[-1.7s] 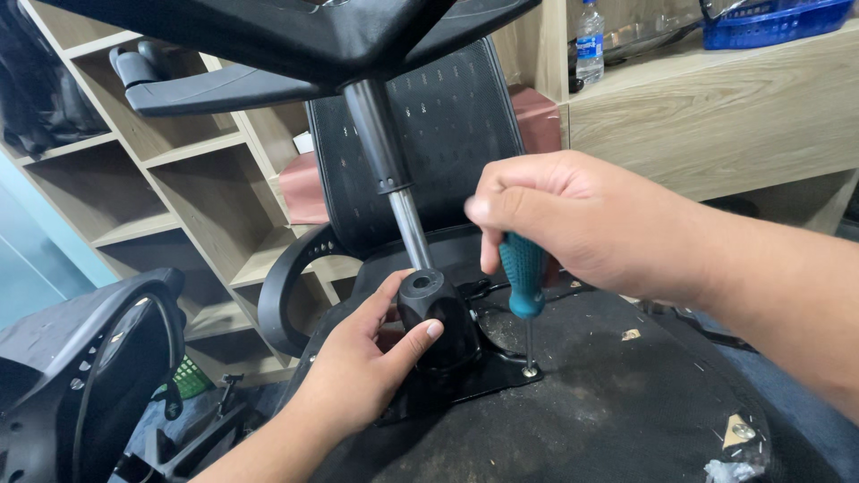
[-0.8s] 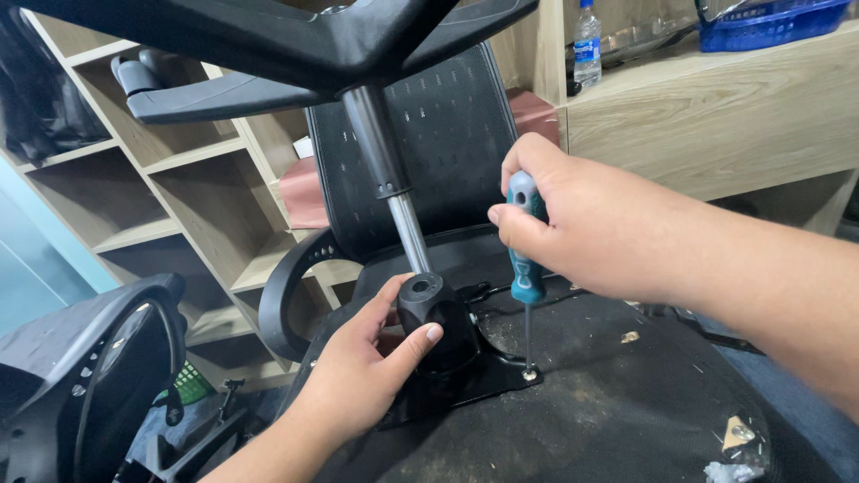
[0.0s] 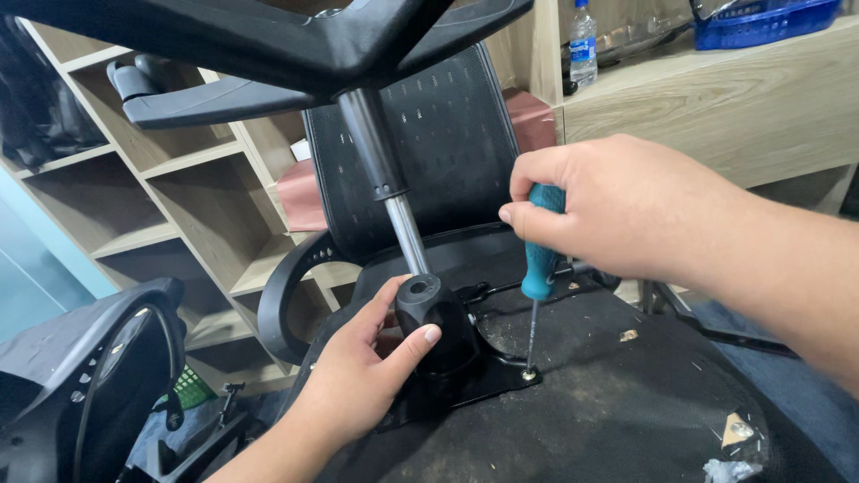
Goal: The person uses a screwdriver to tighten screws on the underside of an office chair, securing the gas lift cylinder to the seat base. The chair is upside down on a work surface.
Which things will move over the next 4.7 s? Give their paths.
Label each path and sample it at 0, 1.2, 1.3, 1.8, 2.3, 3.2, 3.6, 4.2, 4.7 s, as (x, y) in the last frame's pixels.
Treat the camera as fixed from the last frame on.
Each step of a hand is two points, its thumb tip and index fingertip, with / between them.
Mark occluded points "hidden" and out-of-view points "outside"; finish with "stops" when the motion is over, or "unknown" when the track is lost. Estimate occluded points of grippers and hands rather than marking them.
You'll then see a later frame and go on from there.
teal and grey screwdriver: (538, 275) (517, 283) (515, 281) (534, 279) (516, 288) (537, 279) (543, 273) (517, 275) (516, 281)
right hand: (505, 224)/(529, 219) (493, 237)/(477, 211) (495, 233)/(474, 215) (492, 218)/(517, 213) (500, 238)/(477, 223) (491, 187)/(513, 216) (484, 198)/(548, 216) (484, 218)/(478, 187) (503, 213)/(475, 236)

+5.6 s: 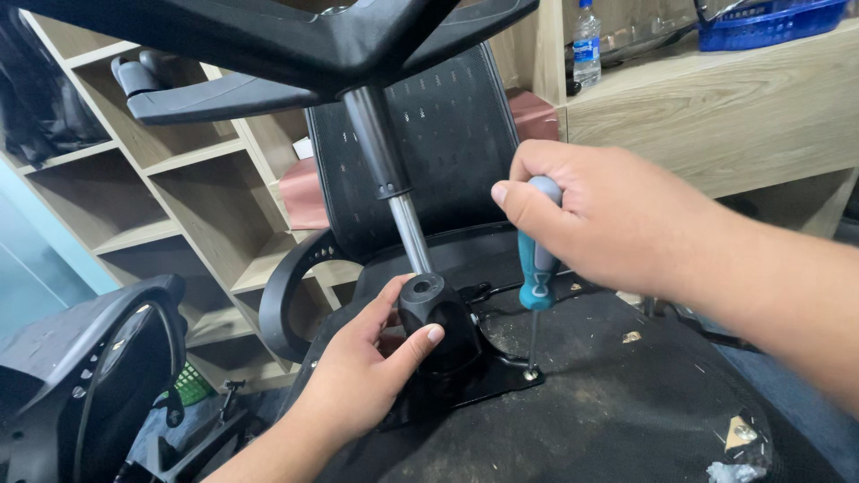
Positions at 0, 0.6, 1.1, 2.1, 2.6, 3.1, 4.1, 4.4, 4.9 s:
teal and grey screwdriver: (537, 276) (532, 275) (529, 284) (529, 277) (524, 272) (541, 285) (523, 273) (520, 283) (523, 283)
right hand: (505, 200)/(527, 219) (515, 219)/(513, 198) (489, 175)/(529, 243) (495, 214)/(522, 200) (514, 219)/(489, 202) (490, 162)/(538, 233) (499, 222)/(495, 185) (486, 235)/(506, 189) (504, 241)/(493, 192)

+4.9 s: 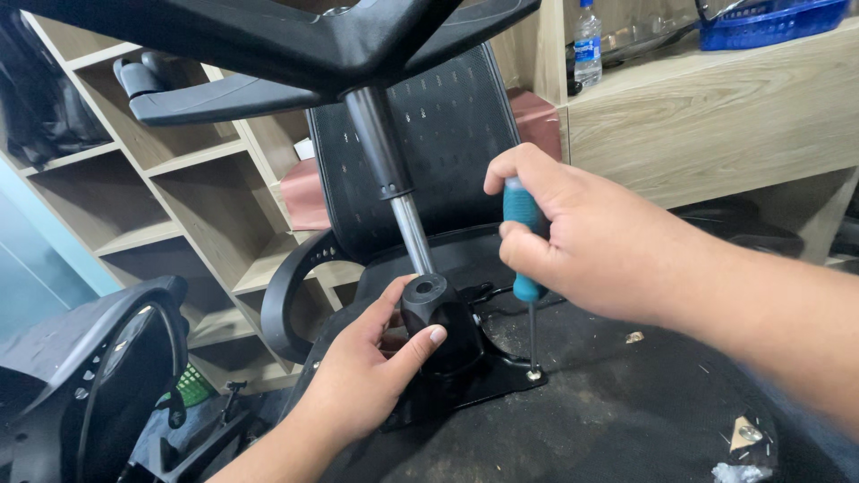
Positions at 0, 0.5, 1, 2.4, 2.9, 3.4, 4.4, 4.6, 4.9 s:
teal and grey screwdriver: (526, 283) (527, 287) (555, 276) (514, 276) (526, 273) (525, 282) (534, 275) (526, 278) (526, 275)
right hand: (506, 242)/(495, 193) (509, 209)/(520, 247) (521, 158)/(534, 204) (485, 214)/(471, 200) (521, 187)/(486, 211) (491, 219)/(489, 232) (491, 227)/(511, 219) (497, 229)/(489, 184) (513, 220)/(489, 198)

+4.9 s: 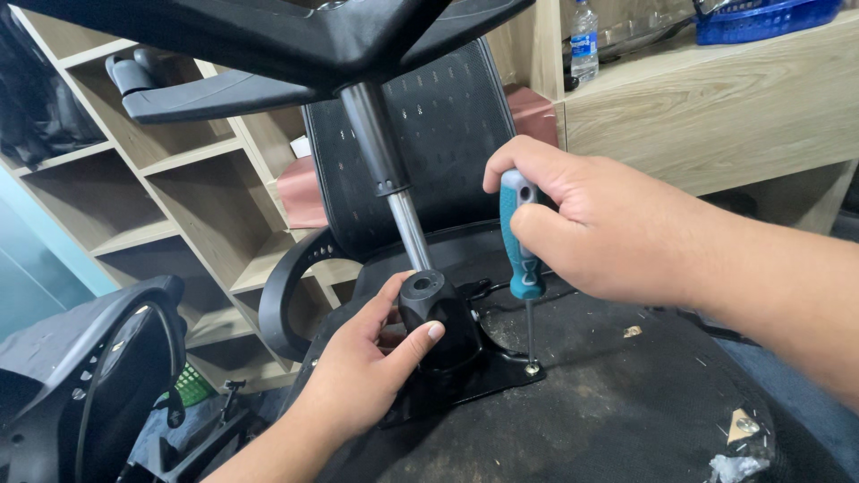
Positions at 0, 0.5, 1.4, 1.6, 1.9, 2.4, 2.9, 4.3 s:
teal and grey screwdriver: (525, 271) (530, 277) (536, 278) (545, 278) (541, 275) (529, 274) (524, 275) (523, 270)
right hand: (512, 216)/(488, 194) (492, 226)/(514, 213) (502, 204)/(523, 237) (501, 165)/(541, 247) (483, 179)/(506, 235) (496, 223)/(517, 189) (504, 222)/(494, 210) (512, 227)/(499, 195)

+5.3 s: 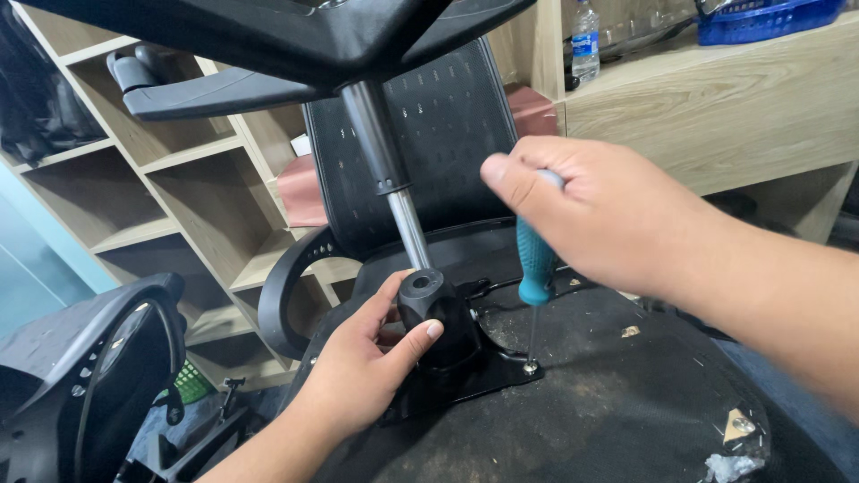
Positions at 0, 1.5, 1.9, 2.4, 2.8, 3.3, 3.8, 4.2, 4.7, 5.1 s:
teal and grey screwdriver: (537, 271) (511, 272) (490, 274) (491, 286) (482, 278) (474, 282) (477, 281) (489, 279) (487, 279) (481, 284)
left hand: (436, 330)/(427, 272) (465, 231)/(467, 153) (459, 225)/(490, 173) (485, 237)/(485, 198) (453, 227)/(465, 170) (441, 220)/(454, 169) (461, 217)/(458, 174) (483, 225)/(477, 172) (474, 231)/(468, 170) (461, 225)/(460, 161)
right hand: (501, 176)/(530, 225) (470, 259)/(460, 219) (518, 341)/(508, 312) (566, 343)/(550, 331) (558, 335)/(551, 331) stops

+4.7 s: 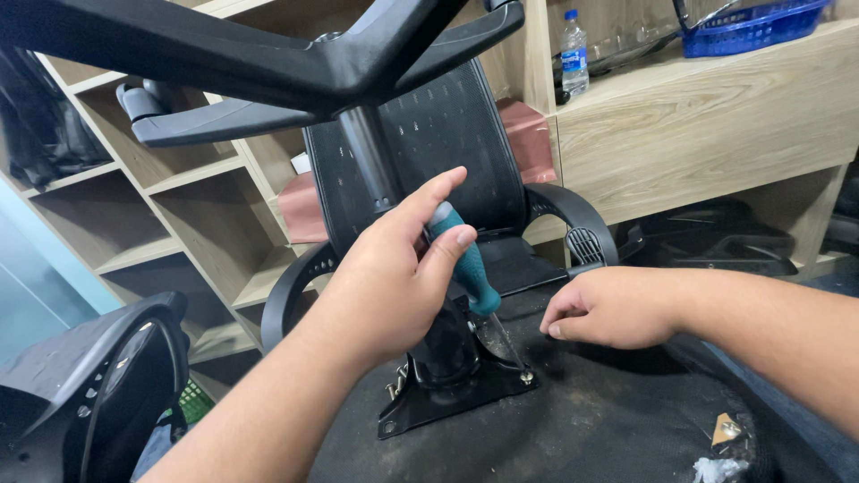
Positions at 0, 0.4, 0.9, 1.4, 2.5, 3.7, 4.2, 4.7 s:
teal and grey screwdriver: (479, 288) (473, 294) (484, 296) (498, 294) (523, 275) (513, 280) (517, 278) (514, 285)
left hand: (464, 242)/(458, 183) (451, 237)/(448, 175) (508, 255)/(481, 164) (500, 265)/(429, 131) (445, 328)/(431, 270) stops
right hand: (548, 338)/(546, 336) (549, 338)/(546, 334) (509, 226)/(501, 238) (468, 256)/(436, 210) (512, 236)/(499, 213) (497, 234)/(474, 218) (458, 232)/(489, 206) (488, 245)/(483, 222)

